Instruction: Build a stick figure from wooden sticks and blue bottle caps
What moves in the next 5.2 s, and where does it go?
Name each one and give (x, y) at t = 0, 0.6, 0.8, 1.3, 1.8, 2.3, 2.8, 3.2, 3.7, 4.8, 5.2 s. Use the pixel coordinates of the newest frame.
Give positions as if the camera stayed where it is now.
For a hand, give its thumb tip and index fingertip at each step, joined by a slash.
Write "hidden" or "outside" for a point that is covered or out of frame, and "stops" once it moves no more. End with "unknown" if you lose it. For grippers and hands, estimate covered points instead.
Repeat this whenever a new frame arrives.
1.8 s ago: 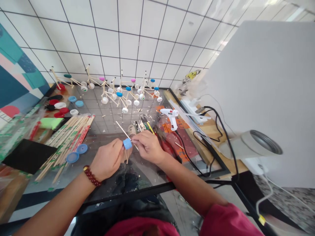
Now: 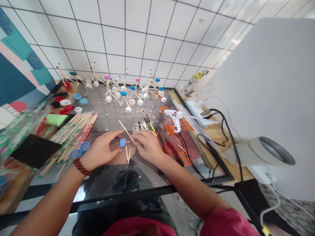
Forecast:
blue bottle-cap wheel on a short axle: (123, 142) (120, 135) (121, 136) (121, 139) (122, 142) (122, 144) (122, 142) (122, 137) (123, 134) (127, 132) (122, 132)
long wooden stick: (129, 135) (127, 131) (126, 131) (123, 134) stops
left hand: (121, 146)/(124, 132) (113, 139)/(114, 133) (116, 139)/(114, 137) (114, 139)/(116, 141) (114, 140)/(118, 144) (110, 147)/(117, 151) (113, 142)/(119, 146) (116, 141)/(117, 130) (110, 138)/(114, 126) (125, 130)/(126, 130) (126, 136)/(122, 127)
right hand: (135, 141)/(129, 138) (135, 141)/(129, 140) (135, 138)/(126, 135) (128, 138)/(125, 139) (127, 141)/(125, 142) (126, 140)/(123, 143) (126, 139)/(123, 143) (128, 138)/(125, 135) (135, 139)/(128, 132) (124, 137)/(126, 122) (127, 132)/(126, 127)

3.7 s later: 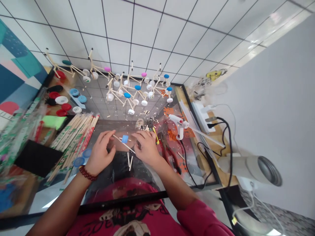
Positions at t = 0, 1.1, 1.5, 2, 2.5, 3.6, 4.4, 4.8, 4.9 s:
blue bottle-cap wheel on a short axle: (125, 139) (130, 141) (126, 144) (127, 148) (128, 148) (129, 145) (128, 147) (129, 150) (130, 150)
left hand: (113, 144)/(116, 132) (128, 141)/(129, 140) (129, 150)/(125, 140) (130, 152)/(127, 145) (132, 154)/(128, 147) (129, 150)/(126, 140) (128, 150)/(128, 142) (127, 152)/(132, 143) (128, 153)/(133, 145)
right hand: (137, 144)/(130, 137) (127, 148)/(129, 132) (131, 147)/(129, 139) (131, 152)/(125, 140) (132, 151)/(129, 152) (135, 144)/(133, 148) (132, 152)/(127, 140) (134, 148)/(128, 149) (134, 148)/(129, 149)

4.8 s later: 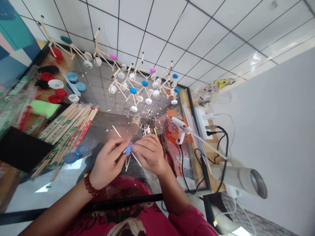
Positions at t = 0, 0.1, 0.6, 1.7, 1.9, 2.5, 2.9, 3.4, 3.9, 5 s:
left hand: (126, 151)/(133, 144) (127, 152)/(133, 145) (126, 148)/(127, 138) (133, 156)/(132, 147) (131, 154)/(129, 145) (131, 155)/(128, 143) (132, 157)/(129, 143) (133, 155)/(131, 147) (133, 158)/(129, 145) (125, 154)/(130, 142)
right hand: (135, 149)/(128, 149) (134, 148)/(129, 149) (141, 145)/(144, 151) (129, 156)/(127, 147) (129, 156)/(127, 144) (130, 154)/(134, 137) (131, 154)/(128, 143) (131, 155)/(127, 146) (130, 155)/(128, 146) (130, 154)/(128, 143)

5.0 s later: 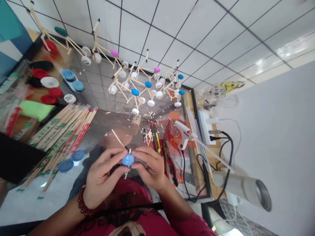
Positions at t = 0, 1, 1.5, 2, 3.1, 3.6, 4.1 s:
left hand: (125, 163)/(130, 152) (129, 165)/(129, 152) (128, 164)/(133, 155) (127, 166)/(130, 159) (129, 164)/(131, 154) stops
right hand: (131, 165)/(129, 153) (133, 159)/(130, 153) (129, 164)/(128, 156) (130, 166)/(130, 158) (134, 163)/(126, 154) (129, 168)/(127, 153) (129, 167)/(126, 155)

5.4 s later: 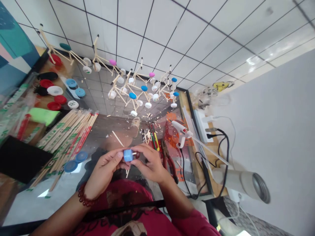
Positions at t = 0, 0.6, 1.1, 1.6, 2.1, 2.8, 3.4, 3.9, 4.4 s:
blue bottle-cap wheel on a short axle: (128, 155) (128, 162) (128, 162) (132, 143) (134, 147) (129, 137) (119, 142) (119, 142) (123, 143)
long wooden stick: (127, 150) (127, 150) (127, 150) (127, 150) (127, 150) (131, 152) (131, 144) (138, 139) (137, 139)
left hand: (126, 153)/(129, 150) (131, 166)/(133, 158) (131, 164)/(132, 156) (110, 148)/(112, 146) (103, 151)/(97, 150) (129, 142)/(129, 134) (108, 143)/(112, 128) (110, 145)/(116, 135) (108, 142)/(112, 134)
right hand: (131, 162)/(128, 151) (130, 167)/(125, 157) (131, 164)/(123, 155) (129, 148)/(131, 139) (152, 154)/(148, 156) (136, 155)/(136, 155) (137, 148)/(135, 146) (134, 140)/(132, 139) (129, 144)/(126, 143)

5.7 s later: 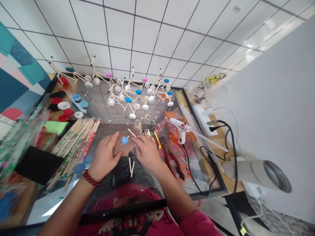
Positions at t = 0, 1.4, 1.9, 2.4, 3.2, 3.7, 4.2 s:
left hand: (119, 150)/(120, 132) (124, 146)/(117, 131) (118, 144)/(118, 132) (116, 142)/(121, 143) (117, 143)/(123, 146) (120, 146)/(124, 140) (117, 149)/(119, 136)
right hand: (137, 145)/(130, 141) (141, 146)/(131, 140) (138, 143)/(130, 136) (128, 142)/(125, 140) (130, 144)/(126, 146) (131, 144)/(126, 139) (131, 147)/(127, 141)

